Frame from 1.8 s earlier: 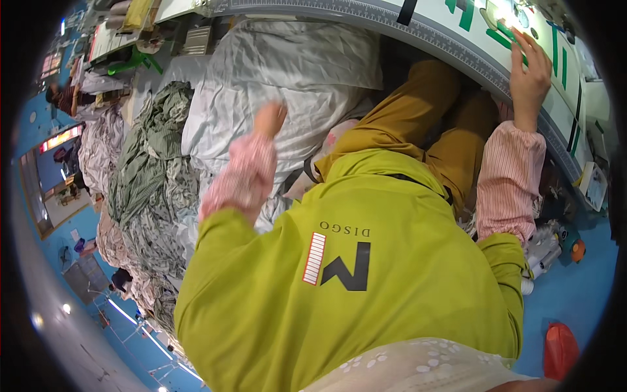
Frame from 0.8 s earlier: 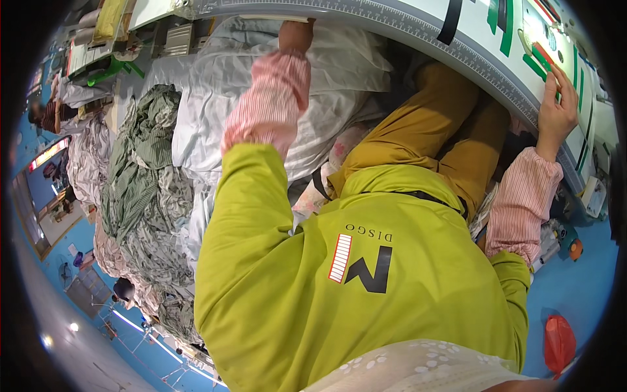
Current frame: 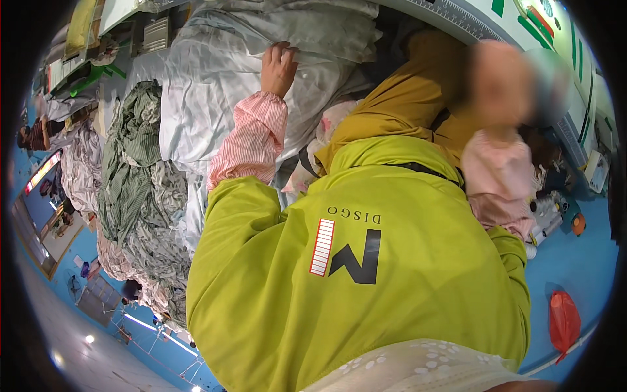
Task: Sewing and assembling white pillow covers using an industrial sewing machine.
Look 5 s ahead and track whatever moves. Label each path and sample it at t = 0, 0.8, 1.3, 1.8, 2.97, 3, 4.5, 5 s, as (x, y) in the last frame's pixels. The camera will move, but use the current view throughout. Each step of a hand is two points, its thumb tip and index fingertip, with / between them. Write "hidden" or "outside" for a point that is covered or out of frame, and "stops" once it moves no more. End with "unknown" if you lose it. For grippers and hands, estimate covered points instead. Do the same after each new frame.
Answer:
white and pale green floral pillow cover fabric: (274, 34) (353, 56) outside (521, 360) (499, 317) (499, 317) (502, 336) (499, 332)
left hand: (297, 61)/(298, 47) (328, 29)/(327, 20) (289, 52)/(277, 29) (438, 120)/(431, 117) (426, 133)/(432, 133) (426, 133)/(432, 134) (449, 156)/(465, 146) (455, 170)/(470, 153)
right hand: (480, 58)/(483, 50) (381, 72)/(385, 53) (342, 105)/(336, 72) (474, 142)/(500, 102) (458, 193)/(464, 193) (459, 194)/(465, 188) (470, 172)/(480, 166) (471, 172)/(481, 178)

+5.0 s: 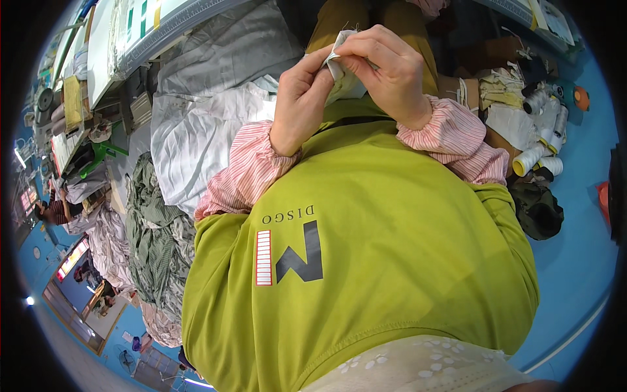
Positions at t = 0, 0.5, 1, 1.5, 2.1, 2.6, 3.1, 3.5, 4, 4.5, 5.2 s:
white and pale green floral pillow cover fabric: (341, 78) (341, 78) (349, 74) (252, 103) (293, 115) (282, 98) (283, 97) (283, 96) (286, 93) (270, 102) (289, 97)
left hand: (332, 67)/(341, 47) (331, 52)/(346, 40) (340, 48)/(346, 31) (347, 83)/(344, 66) (197, 159)/(194, 155) (195, 147)/(193, 135) (177, 121)/(173, 123) (187, 117)/(189, 111) (201, 128)/(199, 132) (166, 178)/(166, 172) (216, 142)/(210, 134)
right hand: (340, 55)/(340, 48) (345, 53)/(348, 48) (359, 42)/(371, 33) (363, 81)/(357, 72) (559, 46)/(550, 32) (557, 61)/(551, 50) (556, 66)/(549, 55) stops

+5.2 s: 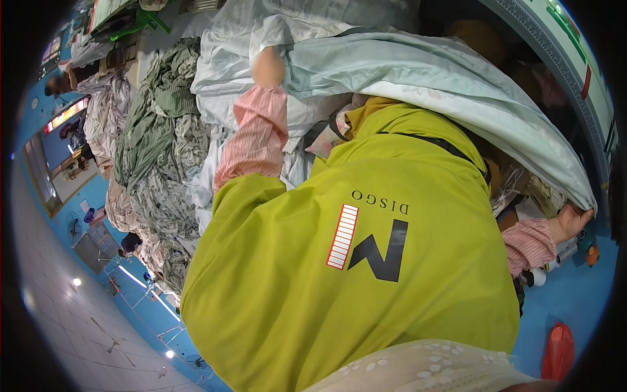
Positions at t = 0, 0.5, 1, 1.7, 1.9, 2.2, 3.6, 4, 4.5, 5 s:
white and pale green floral pillow cover fabric: (392, 69) (392, 69) (388, 65) (392, 62) (389, 60) (376, 61) (380, 67) (371, 64) (360, 60) (361, 69)
left hand: (281, 61)/(278, 49) (256, 43)/(256, 42) (243, 44)/(242, 44) (261, 40)/(252, 41) (229, 32)/(226, 30) (214, 64)/(214, 59) (265, 83)/(263, 82) (230, 76)/(224, 78) (197, 71)/(192, 72) (202, 86)/(197, 89)

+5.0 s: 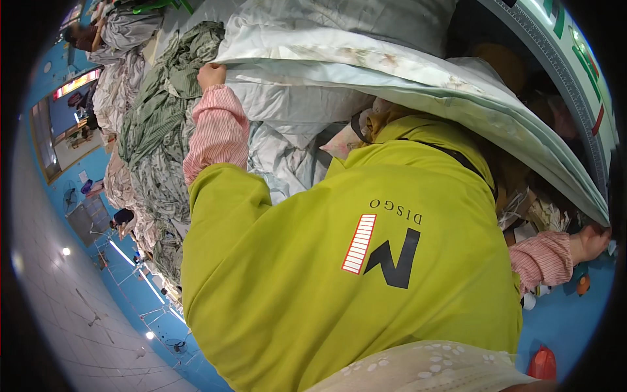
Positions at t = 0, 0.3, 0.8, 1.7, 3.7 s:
white and pale green floral pillow cover fabric: (392, 71) (392, 74) (388, 72) (381, 77) (377, 67)
left hand: (221, 64)/(215, 67) (239, 67)/(236, 73) (233, 71)/(228, 70) (219, 78)/(223, 79) (177, 39)/(179, 35)

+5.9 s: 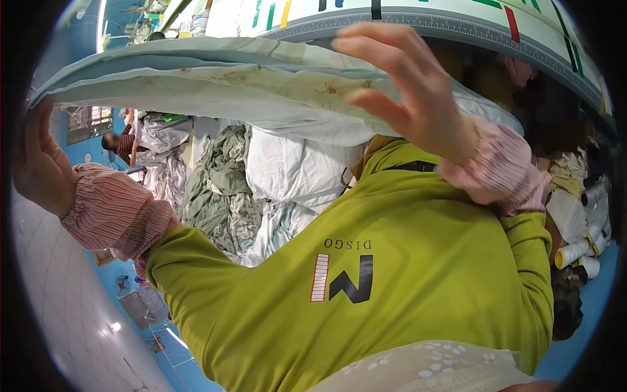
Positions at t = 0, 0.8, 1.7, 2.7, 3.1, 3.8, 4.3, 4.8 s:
white and pale green floral pillow cover fabric: hidden (290, 81) (349, 89) (365, 84) (370, 80) (366, 80) (358, 89) (300, 113)
right hand: (356, 100)/(353, 53) (336, 88)/(340, 76) (434, 145)/(439, 111) (445, 94)/(451, 90) (456, 100)/(463, 96) (468, 94)/(471, 91) (474, 98)/(477, 96) (485, 121)/(494, 126)

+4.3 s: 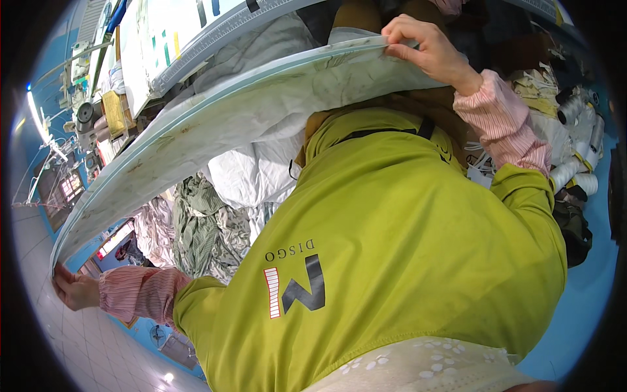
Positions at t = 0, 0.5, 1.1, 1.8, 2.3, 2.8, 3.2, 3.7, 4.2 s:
white and pale green floral pillow cover fabric: (250, 108) (210, 157) (260, 138) (314, 78) outside outside outside outside hidden
left hand: (56, 271)/(52, 268) (86, 233)/(84, 230) (160, 116)/(152, 113) (270, 50)/(273, 41) unknown
right hand: (389, 54)/(393, 49) (400, 83)/(413, 85) (335, 103)/(337, 97) (386, 63)/(387, 56) unknown

